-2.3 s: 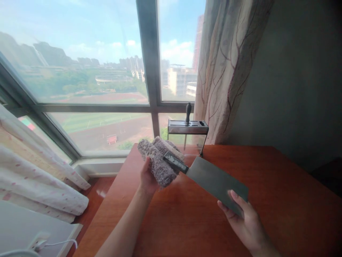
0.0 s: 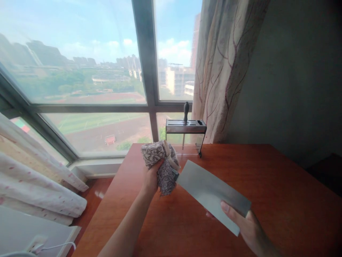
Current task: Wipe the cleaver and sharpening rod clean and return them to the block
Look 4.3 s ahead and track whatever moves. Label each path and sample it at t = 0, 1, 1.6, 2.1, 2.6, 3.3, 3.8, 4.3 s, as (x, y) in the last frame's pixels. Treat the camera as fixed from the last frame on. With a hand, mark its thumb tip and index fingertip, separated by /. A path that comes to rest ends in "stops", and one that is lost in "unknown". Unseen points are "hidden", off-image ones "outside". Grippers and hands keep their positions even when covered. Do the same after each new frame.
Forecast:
steel cleaver with black handle: (207, 191) (231, 187) (233, 190) (227, 184) (225, 173) (229, 179) (225, 182) (211, 174)
fluffy gray cloth: (162, 164) (184, 171) (192, 186) (191, 185) (181, 168) (189, 180) (175, 171) (174, 171)
left hand: (163, 160)/(162, 157) (183, 183)/(182, 157) (196, 201)/(193, 184) (189, 194)/(190, 184) (185, 174)/(190, 164) (186, 190)/(183, 182) (177, 168)/(177, 160) (164, 155)/(181, 153)
right hand: (221, 202)/(214, 201) (251, 188)/(242, 188) (249, 189)/(246, 190) (248, 185)/(249, 187) (241, 173)/(238, 177) (250, 178)/(247, 177) (247, 183)/(241, 177) (231, 181)/(230, 181)

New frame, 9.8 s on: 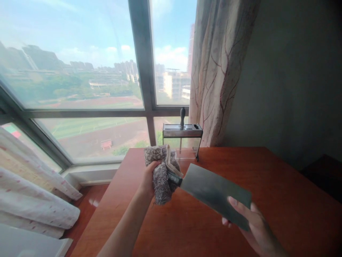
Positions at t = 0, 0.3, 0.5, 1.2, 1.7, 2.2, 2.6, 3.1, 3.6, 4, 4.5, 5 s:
steel cleaver with black handle: (211, 190) (217, 184) (218, 183) (216, 173) (195, 183) (189, 179) (187, 179) (182, 153) (182, 103) (171, 109) (170, 110) (169, 133)
fluffy gray cloth: (162, 173) (167, 177) (167, 177) (170, 177) (175, 179) (174, 182) (173, 181) (173, 175) (175, 178) (173, 179) stops
left hand: (161, 162)/(165, 163) (170, 170)/(171, 164) (169, 167)/(172, 166) (167, 162)/(174, 161) (173, 166)/(184, 167) (177, 170)/(178, 168) (181, 175)/(179, 168) (180, 176)/(178, 168) (179, 176)/(178, 168) (177, 174)/(176, 167) stops
right hand: (230, 197)/(226, 205) (238, 186)/(237, 192) (239, 183)/(236, 190) (234, 177)/(232, 181) (200, 197)/(194, 201) (214, 202)/(203, 199) (185, 142)/(185, 131) (168, 118)/(169, 116) (173, 49)/(176, 50) (156, 63)/(161, 64) (157, 69)/(161, 68) (161, 104)/(165, 105)

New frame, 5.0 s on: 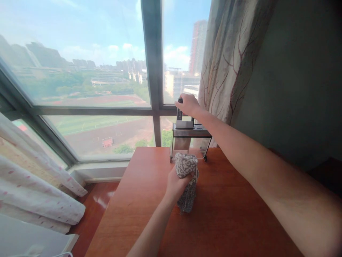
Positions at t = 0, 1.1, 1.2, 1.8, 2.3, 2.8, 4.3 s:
steel cleaver with black handle: (183, 132) (182, 139) stops
sharpening rod with black handle: (192, 126) (192, 126) (193, 127) (197, 114) (203, 95) (229, 135) (195, 195)
left hand: (193, 174)/(190, 165) (178, 162)/(188, 164) (174, 161)/(187, 162) (174, 163)/(187, 163) (177, 165)/(187, 163) (170, 163)/(182, 160) (185, 168)/(190, 168)
right hand: (176, 102)/(179, 104) (189, 107)/(196, 103) (189, 111)/(194, 108) (196, 89)/(198, 92) (203, 60)/(208, 64) (280, 119)/(281, 116) (196, 198)/(195, 207)

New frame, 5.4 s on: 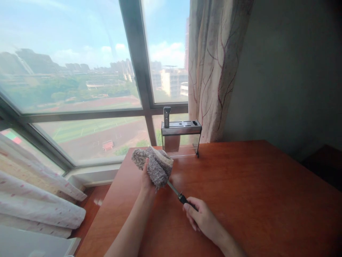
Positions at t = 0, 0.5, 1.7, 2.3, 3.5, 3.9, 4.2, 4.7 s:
fluffy gray cloth: (155, 166) (155, 166) (177, 172) (150, 164) (148, 161) (139, 161) (156, 164) hidden
sharpening rod with black handle: (174, 189) (174, 190) hidden (169, 190) (184, 186) (193, 184) (178, 179) (179, 188)
left hand: (149, 160)/(154, 154) (152, 161)/(156, 155) (179, 173)/(181, 169) (150, 160)/(155, 157) (145, 159)/(147, 153) (136, 159)/(139, 153) (156, 162)/(159, 158) unknown
right hand: (185, 203)/(184, 212) (184, 203)/(186, 212) (184, 192)/(184, 201) (180, 203)/(179, 213) (199, 202)/(197, 208) (212, 204)/(208, 212) (194, 197)/(190, 204) (177, 191)/(177, 198)

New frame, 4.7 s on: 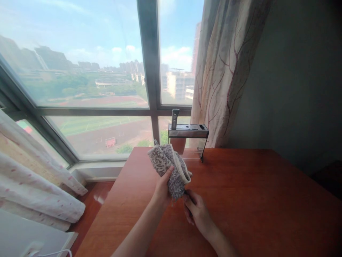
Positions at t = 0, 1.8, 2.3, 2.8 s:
sharpening rod with black handle: (184, 191) (181, 195) (189, 198) (198, 192)
right hand: (183, 194)/(182, 201) (199, 214)/(193, 214) (207, 210)/(200, 220) (217, 207)/(210, 199)

